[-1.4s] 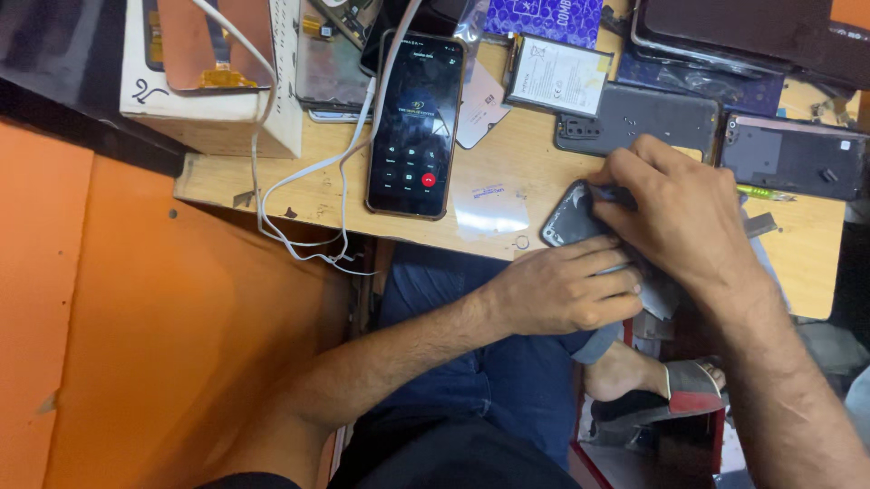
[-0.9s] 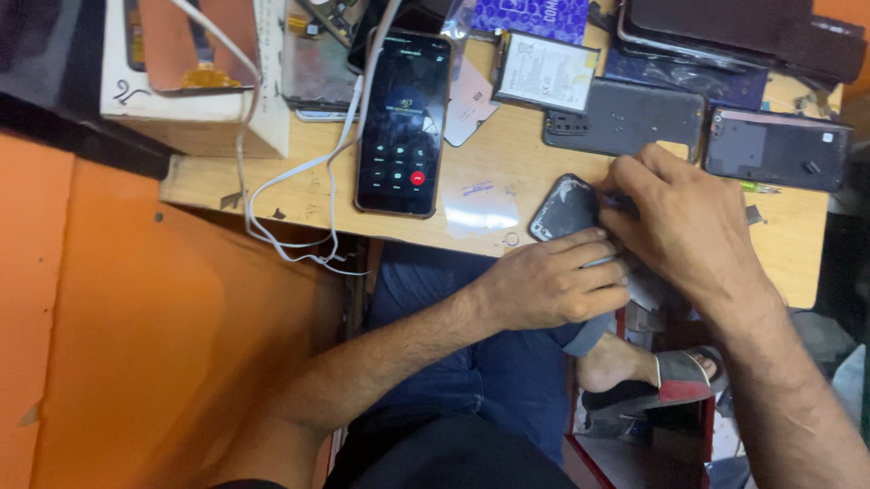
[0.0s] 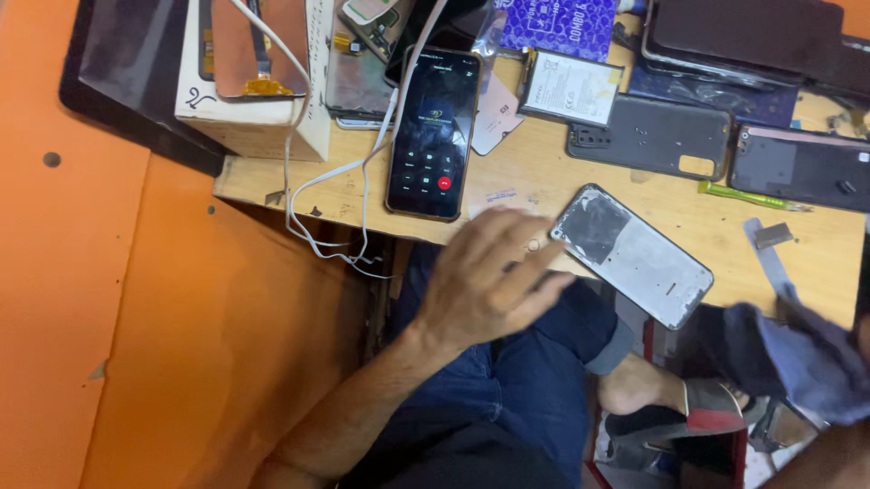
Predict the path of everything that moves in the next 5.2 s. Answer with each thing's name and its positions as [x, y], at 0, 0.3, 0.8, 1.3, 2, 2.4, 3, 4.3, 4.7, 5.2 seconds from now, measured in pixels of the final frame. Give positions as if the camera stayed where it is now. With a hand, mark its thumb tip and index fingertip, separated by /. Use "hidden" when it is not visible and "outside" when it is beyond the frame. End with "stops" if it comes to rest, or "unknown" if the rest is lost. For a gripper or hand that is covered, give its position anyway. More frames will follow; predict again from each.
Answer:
blue-grey cleaning cloth: [795, 356] [743, 419] [739, 422] [665, 410] [641, 298] [630, 281] [632, 289] [696, 274] [740, 414] [649, 415]
left hand: [568, 286]/[560, 245] [475, 224]/[445, 185] [485, 236]/[456, 197] [671, 416]/[660, 394] [602, 287]/[615, 275] [597, 283]/[607, 276] [598, 285]/[607, 279] [594, 285]/[615, 278] [625, 327]/[652, 302] [647, 410]/[640, 390]
right hand: [859, 326]/[852, 326] [846, 390]/[819, 389] [826, 392]/[823, 386] [663, 412]/[678, 406] [617, 220]/[616, 195] [601, 194]/[598, 172] [596, 196]/[596, 173] [774, 226]/[758, 221] [837, 453]/[805, 445] [677, 432]/[685, 422]

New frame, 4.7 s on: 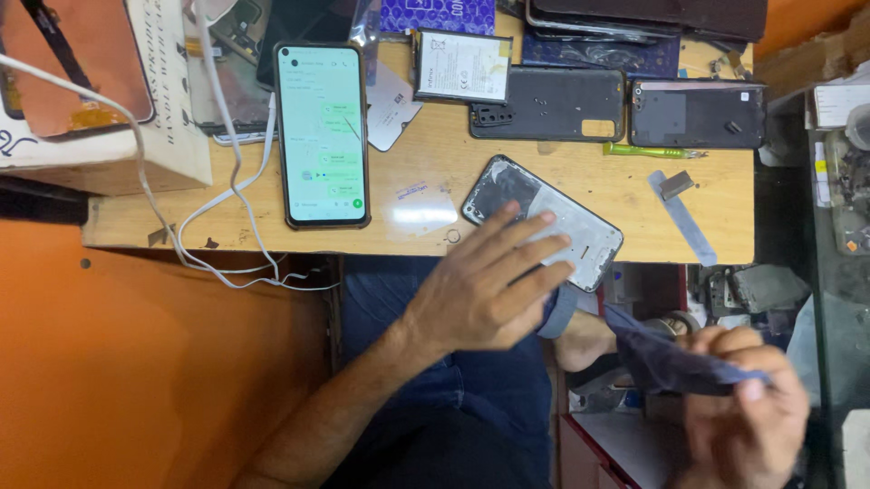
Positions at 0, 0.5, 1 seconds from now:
blue-grey cleaning cloth: [666, 364] [588, 382] [619, 379]
left hand: [550, 303]/[570, 275] [581, 381]/[573, 362] [576, 365]/[566, 340]
right hand: [749, 385]/[724, 382] [618, 389]/[624, 378] [683, 361]/[662, 359]

